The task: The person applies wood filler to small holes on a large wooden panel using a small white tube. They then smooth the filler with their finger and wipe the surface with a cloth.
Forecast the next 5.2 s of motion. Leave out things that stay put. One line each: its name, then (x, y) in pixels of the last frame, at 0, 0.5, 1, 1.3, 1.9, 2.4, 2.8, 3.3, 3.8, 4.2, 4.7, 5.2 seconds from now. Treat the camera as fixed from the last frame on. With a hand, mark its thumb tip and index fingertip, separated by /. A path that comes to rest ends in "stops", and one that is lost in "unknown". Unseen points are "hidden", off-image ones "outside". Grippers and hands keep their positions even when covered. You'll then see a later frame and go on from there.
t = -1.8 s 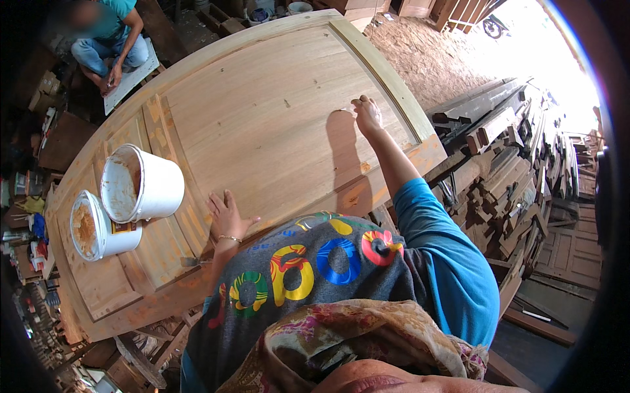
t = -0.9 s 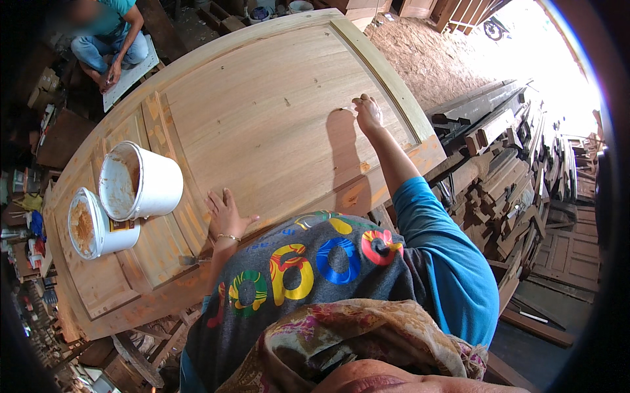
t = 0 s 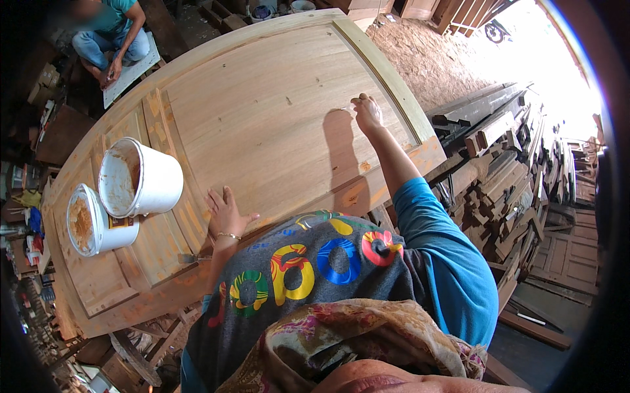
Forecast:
small white squeeze bottle: (351, 108) (350, 109) (349, 109) (349, 109) (352, 106) (334, 88) (333, 88) (334, 88) (334, 89) (334, 88) (331, 84) (331, 82)
right hand: (359, 110)/(352, 102) (357, 110)/(350, 104) (357, 110)/(349, 103) (356, 110)/(349, 103) (358, 109)/(357, 103) (339, 89)/(337, 84) (338, 89)/(336, 84) (338, 89)/(337, 84) (339, 89)/(336, 84) (338, 88)/(337, 83) (336, 84)/(333, 79) (335, 83)/(332, 78)

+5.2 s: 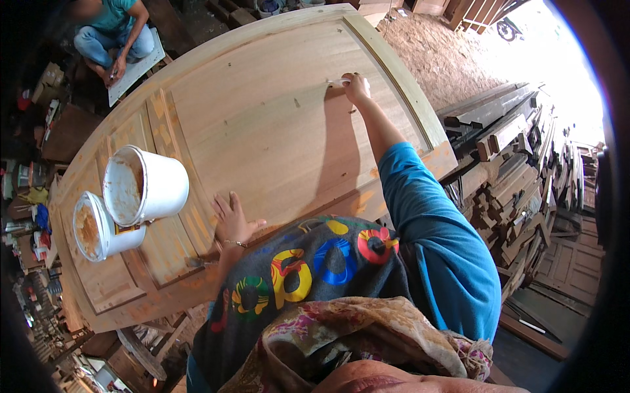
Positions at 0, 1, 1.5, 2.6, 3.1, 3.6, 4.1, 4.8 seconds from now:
small white squeeze bottle: (341, 82) (338, 82) (312, 99) (313, 100) (313, 100) (313, 101) (314, 102) (280, 99)
right hand: (344, 83)/(342, 77) (343, 83)/(342, 77) (318, 100)/(315, 93) (318, 101)/(314, 95) (318, 102)/(314, 95) (319, 101)/(315, 95) (319, 103)/(315, 97) (286, 101)/(284, 94)

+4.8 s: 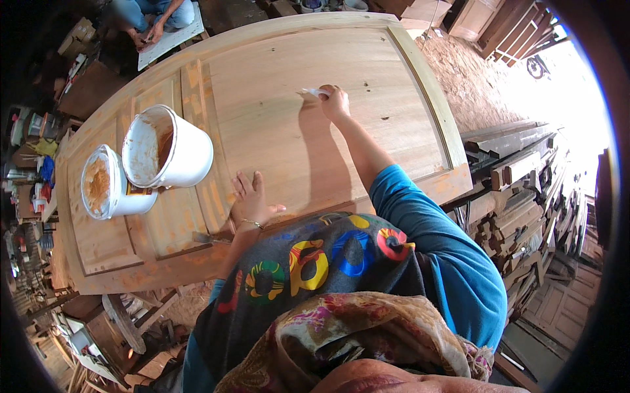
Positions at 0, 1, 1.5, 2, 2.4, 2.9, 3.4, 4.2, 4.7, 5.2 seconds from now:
small white squeeze bottle: (316, 92) (316, 94) (316, 94) (317, 94) (315, 93) (279, 102) (279, 103) (279, 102) (279, 103) (278, 110)
right hand: (322, 95)/(321, 88) (321, 95)/(319, 89) (321, 95)/(319, 89) (321, 97)/(320, 90) (319, 96)/(317, 90) (284, 104)/(283, 97) (285, 105)/(282, 99) (285, 104)/(283, 98) (285, 104)/(283, 99) (284, 112)/(281, 104)

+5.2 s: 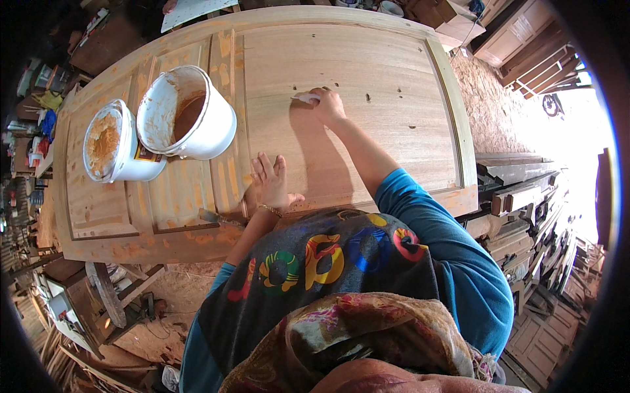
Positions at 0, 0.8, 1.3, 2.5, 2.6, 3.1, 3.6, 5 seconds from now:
small white squeeze bottle: (306, 97) (306, 98) (306, 98) (349, 129) (346, 129) (339, 128) (337, 129) (414, 211)
right hand: (312, 100)/(310, 92) (312, 100)/(311, 93) (312, 100)/(310, 93) (350, 130)/(347, 125) (349, 132)/(348, 125) (343, 131)/(341, 124) (343, 132)/(340, 124) (415, 214)/(415, 205)

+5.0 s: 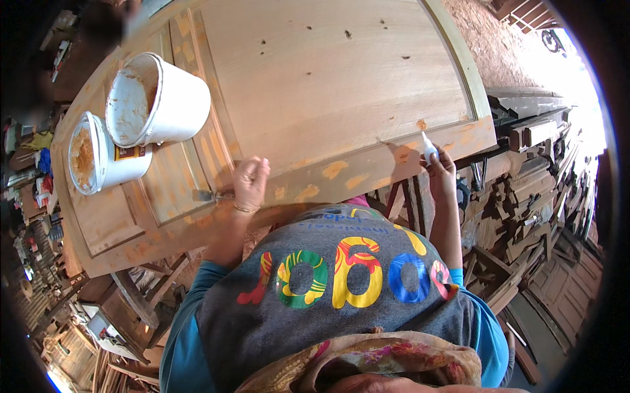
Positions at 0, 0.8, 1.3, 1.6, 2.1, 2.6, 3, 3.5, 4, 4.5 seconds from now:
small white squeeze bottle: (429, 150) (441, 164) (448, 158) (417, 113) (389, 82) (426, 105) (479, 130) (490, 136) hidden hidden
plain white bucket with brown powder: (157, 100) (157, 100) (157, 100) (157, 100) (160, 104) (153, 106) (218, 45) (413, 105) (423, 99) (328, 74)
left hand: (267, 162)/(267, 172) (371, 169)/(368, 135) (381, 144)/(381, 102) (380, 131)/(377, 92) (140, 107)/(107, 135) (141, 117)/(147, 113) (189, 79)/(186, 65) (385, 116)/(380, 69) (404, 110)/(391, 69) (293, 105)/(277, 74)
right hand: (431, 154)/(428, 144) (448, 168)/(446, 159) (455, 160)/(454, 151) (422, 115)/(423, 105) (384, 85)/(393, 78) (427, 108)/(435, 104) (476, 129)/(484, 129) (487, 133)/(496, 134) (384, 90)/(378, 91) (353, 56)/(348, 59)

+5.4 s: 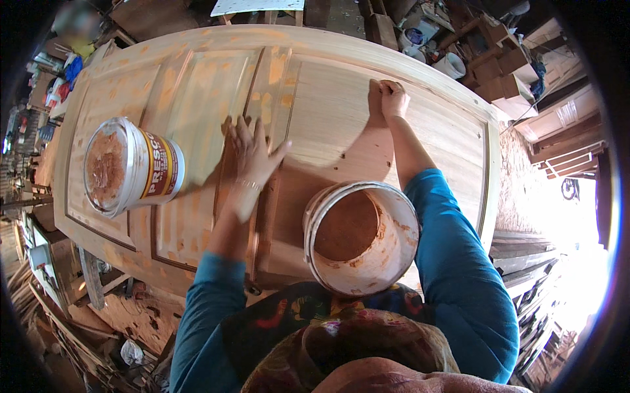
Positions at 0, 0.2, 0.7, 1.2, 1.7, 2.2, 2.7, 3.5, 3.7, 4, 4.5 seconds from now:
left hand: (289, 143)/(260, 117) (295, 119)/(264, 90) (298, 121)/(271, 82) (293, 117)/(270, 81) (284, 115)/(266, 80) (278, 115)/(261, 81) (279, 116)/(262, 82) (289, 116)/(268, 81) stops
right hand: (382, 84)/(382, 81) (383, 84)/(383, 82) (383, 86)/(384, 83) (381, 88)/(380, 85) (386, 88)/(385, 86) (478, 133)/(478, 132) (476, 130)/(477, 123) (356, 103)/(378, 77) (358, 112)/(378, 82) (360, 114)/(381, 85) (333, 105)/(358, 76)

